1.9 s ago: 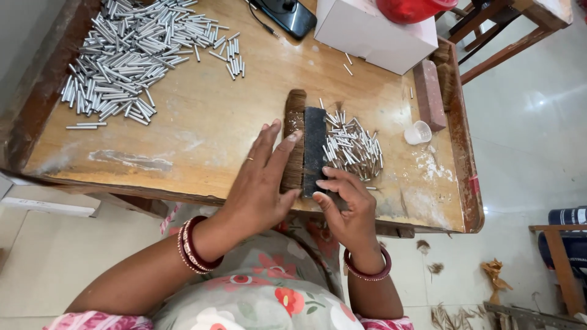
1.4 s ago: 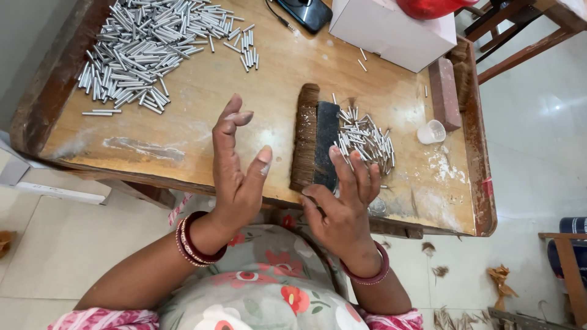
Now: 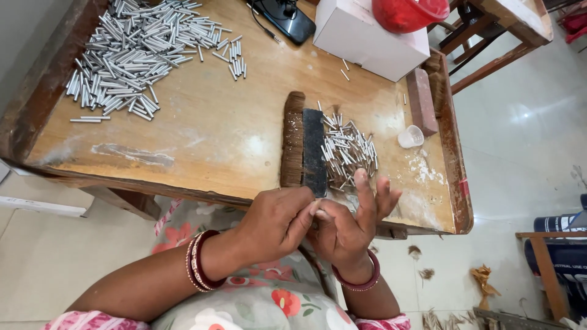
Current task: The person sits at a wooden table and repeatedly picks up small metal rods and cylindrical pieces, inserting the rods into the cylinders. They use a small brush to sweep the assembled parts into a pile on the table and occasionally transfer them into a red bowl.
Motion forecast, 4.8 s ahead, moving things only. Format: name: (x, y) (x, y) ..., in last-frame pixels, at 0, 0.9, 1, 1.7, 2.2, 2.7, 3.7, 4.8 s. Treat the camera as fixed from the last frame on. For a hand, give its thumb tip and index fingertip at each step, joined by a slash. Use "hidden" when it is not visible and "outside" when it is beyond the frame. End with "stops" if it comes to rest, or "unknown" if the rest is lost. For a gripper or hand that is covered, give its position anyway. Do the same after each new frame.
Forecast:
small silver metal tube: hidden hidden hidden (270, 123) (339, 202) (340, 206) (338, 216) hidden
small tuft of brown bristles: (318, 207) (338, 211) (350, 210) (351, 206) (359, 213) (335, 203) (333, 210) hidden
left hand: (315, 208)/(308, 210) (286, 175)/(280, 175) (229, 121)/(228, 116) (264, 126)/(263, 120) (328, 190)/(330, 195) (329, 203)/(333, 203) (330, 211)/(333, 214) (270, 169)/(257, 135)
right hand: (324, 207)/(321, 206) (326, 205)/(328, 203) (339, 206)/(341, 203) (339, 203)/(343, 198) (354, 215)/(353, 207) (337, 213)/(351, 209) (339, 214)/(347, 213) (298, 195)/(302, 190)

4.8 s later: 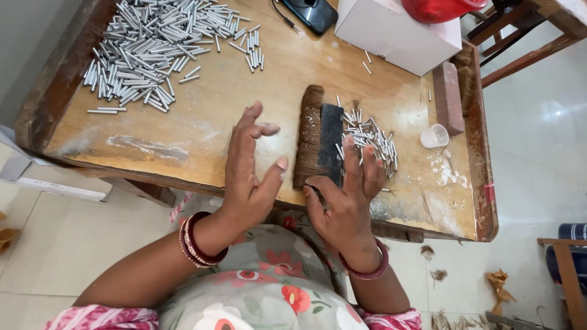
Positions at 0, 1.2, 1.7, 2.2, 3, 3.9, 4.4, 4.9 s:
small silver metal tube: (189, 79) (189, 79) (189, 79) (189, 79) hidden (341, 205) (347, 210) (343, 213)
small tuft of brown bristles: (307, 186) (334, 203) (321, 193) (332, 206) (360, 210) (363, 224) (340, 204) (338, 207)
left hand: (281, 161)/(269, 125) (329, 202)/(320, 204) (312, 190)/(305, 198) (313, 194)/(304, 198) (206, 81)/(205, 70) (328, 194)/(331, 197) (333, 204)/(335, 201) (332, 210)/(333, 208)
right hand: (308, 190)/(312, 184) (338, 209)/(343, 199) (331, 220)/(337, 202) (328, 205)/(331, 202) (348, 206)/(351, 202) (356, 219)/(363, 211) (352, 215)/(365, 214) (343, 212)/(351, 211)

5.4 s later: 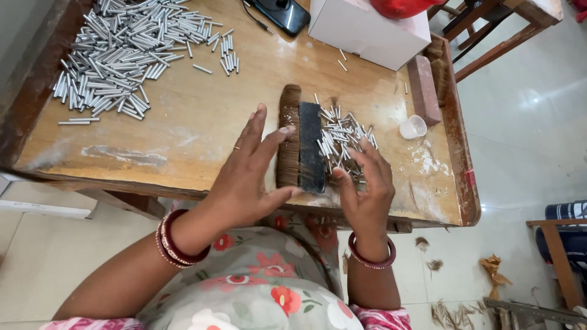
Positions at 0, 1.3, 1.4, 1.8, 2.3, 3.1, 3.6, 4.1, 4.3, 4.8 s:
small silver metal tube: (203, 69) (203, 69) (203, 69) (203, 69) (203, 69) hidden hidden (325, 192) (325, 194) (331, 196)
small tuft of brown bristles: hidden (290, 183) (311, 183) (319, 199) (307, 191) (350, 196) (347, 194) (350, 199) (346, 203) (337, 204)
left hand: (293, 180)/(287, 128) (279, 189)/(277, 181) (280, 190)/(278, 179) (311, 198)/(305, 200) (301, 191)/(294, 198) (158, 65)/(159, 62) (187, 74)/(189, 64) (318, 183)/(321, 183) (317, 185)/(321, 186) (320, 197)/(322, 196)
right hand: (337, 170)/(347, 154) (298, 180)/(300, 176) (311, 182)/(314, 178) (321, 201)/(323, 194) (315, 205)/(321, 184) (339, 193)/(342, 188) (336, 189)/(340, 186) (348, 201)/(345, 193) (341, 205)/(345, 198) (328, 214)/(349, 201)

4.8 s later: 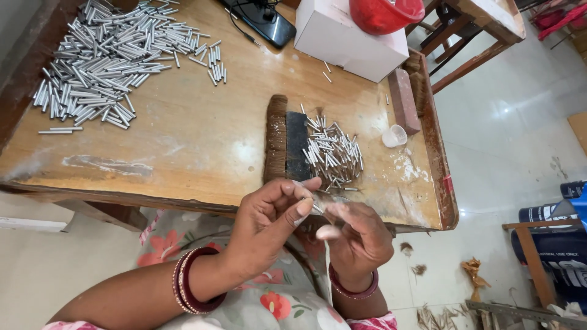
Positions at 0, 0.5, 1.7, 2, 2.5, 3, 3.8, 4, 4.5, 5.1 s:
small tuft of brown bristles: (324, 214) (312, 208) hidden hidden hidden hidden hidden hidden hidden hidden
small tuft of brown bristles: hidden hidden hidden (269, 190) (298, 194) (301, 207) (299, 208) (324, 207) (334, 211) (335, 214)
left hand: (307, 206)/(309, 206) (310, 212)/(310, 212) (255, 172)/(235, 129) (261, 197)/(260, 172) (268, 198)/(265, 188) (297, 208)/(288, 212) (293, 208)/(285, 215) (246, 146)/(244, 142) (177, 79)/(180, 74) (304, 196)/(307, 198)
right hand: (315, 223)/(336, 210) (322, 215)/(329, 211) (279, 200)/(286, 193) (275, 192)/(277, 193) (296, 195)/(300, 191) (305, 209)/(307, 204) (296, 207)/(301, 206) (316, 204)/(318, 201) (324, 206)/(327, 201) (332, 218)/(330, 209)

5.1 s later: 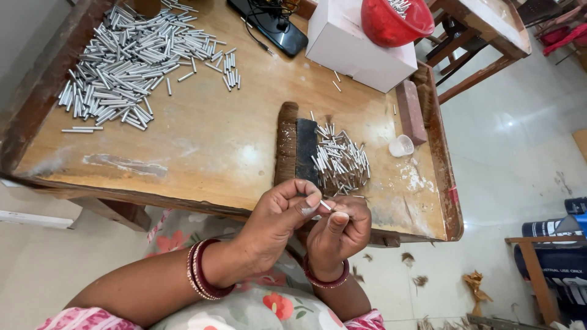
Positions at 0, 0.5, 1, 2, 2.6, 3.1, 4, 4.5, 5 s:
small silver metal tube: (325, 204) (323, 211) (325, 219) hidden hidden hidden hidden hidden hidden
small silver metal tube: (185, 77) (185, 77) (185, 77) (185, 77) (185, 77) (185, 77) (185, 77) (247, 130) (328, 199)
small tuft of brown bristles: (343, 215) (320, 208) (318, 214) hidden hidden hidden hidden hidden hidden
small tuft of brown bristles: hidden hidden hidden hidden (281, 196) (286, 195) (312, 211) (344, 210) (348, 215)
left hand: (314, 196)/(316, 198) (312, 210)/(314, 208) (311, 216)/(312, 215) (287, 208)/(289, 146) (261, 177)/(252, 144) (278, 199)/(273, 192) (308, 210)/(300, 216) (179, 82)/(180, 70) (320, 189)/(322, 190)
right hand: (340, 217)/(338, 209) (321, 221)/(336, 213) (326, 223)/(338, 215) (312, 200)/(322, 188) (284, 198)/(287, 196) (291, 195)/(294, 190) (310, 214)/(315, 212) (337, 209)/(337, 204) (341, 217)/(340, 210)

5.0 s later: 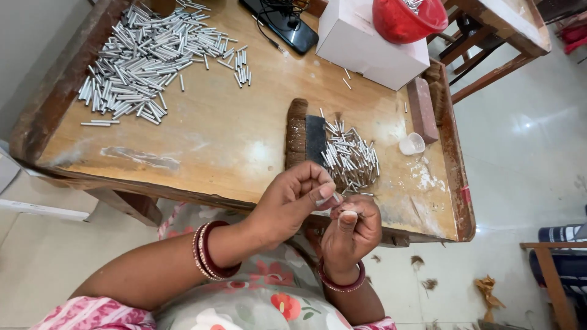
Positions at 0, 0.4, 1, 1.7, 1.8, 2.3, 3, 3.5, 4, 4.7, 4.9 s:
small silver metal tube: (336, 197) (338, 208) (339, 212) (340, 219) (338, 221) (335, 217) hidden hidden hidden hidden hidden
small tuft of brown bristles: (355, 215) (357, 218) (347, 221) (330, 213) (328, 215) (325, 213) hidden hidden hidden hidden hidden
small tuft of brown bristles: hidden hidden hidden hidden hidden hidden hidden (287, 196) (315, 198) (325, 212) (325, 213)
left hand: (327, 187)/(329, 188) (326, 198)/(328, 200) (326, 209)/(329, 208) (326, 216)/(330, 218) (325, 217)/(331, 219) (324, 213)/(326, 211) (305, 186)/(298, 145) (278, 199)/(279, 175) (287, 202)/(286, 194) (322, 211)/(310, 217) (319, 208)/(308, 212)
right hand: (348, 216)/(347, 209) (352, 220)/(352, 211) (336, 227)/(354, 216) (337, 220)/(345, 219) (337, 221)/(344, 221) (336, 211)/(342, 212) (314, 199)/(321, 194) (293, 196)/(295, 195) (312, 196)/(316, 192) (320, 214)/(326, 212) (326, 209)/(329, 209)

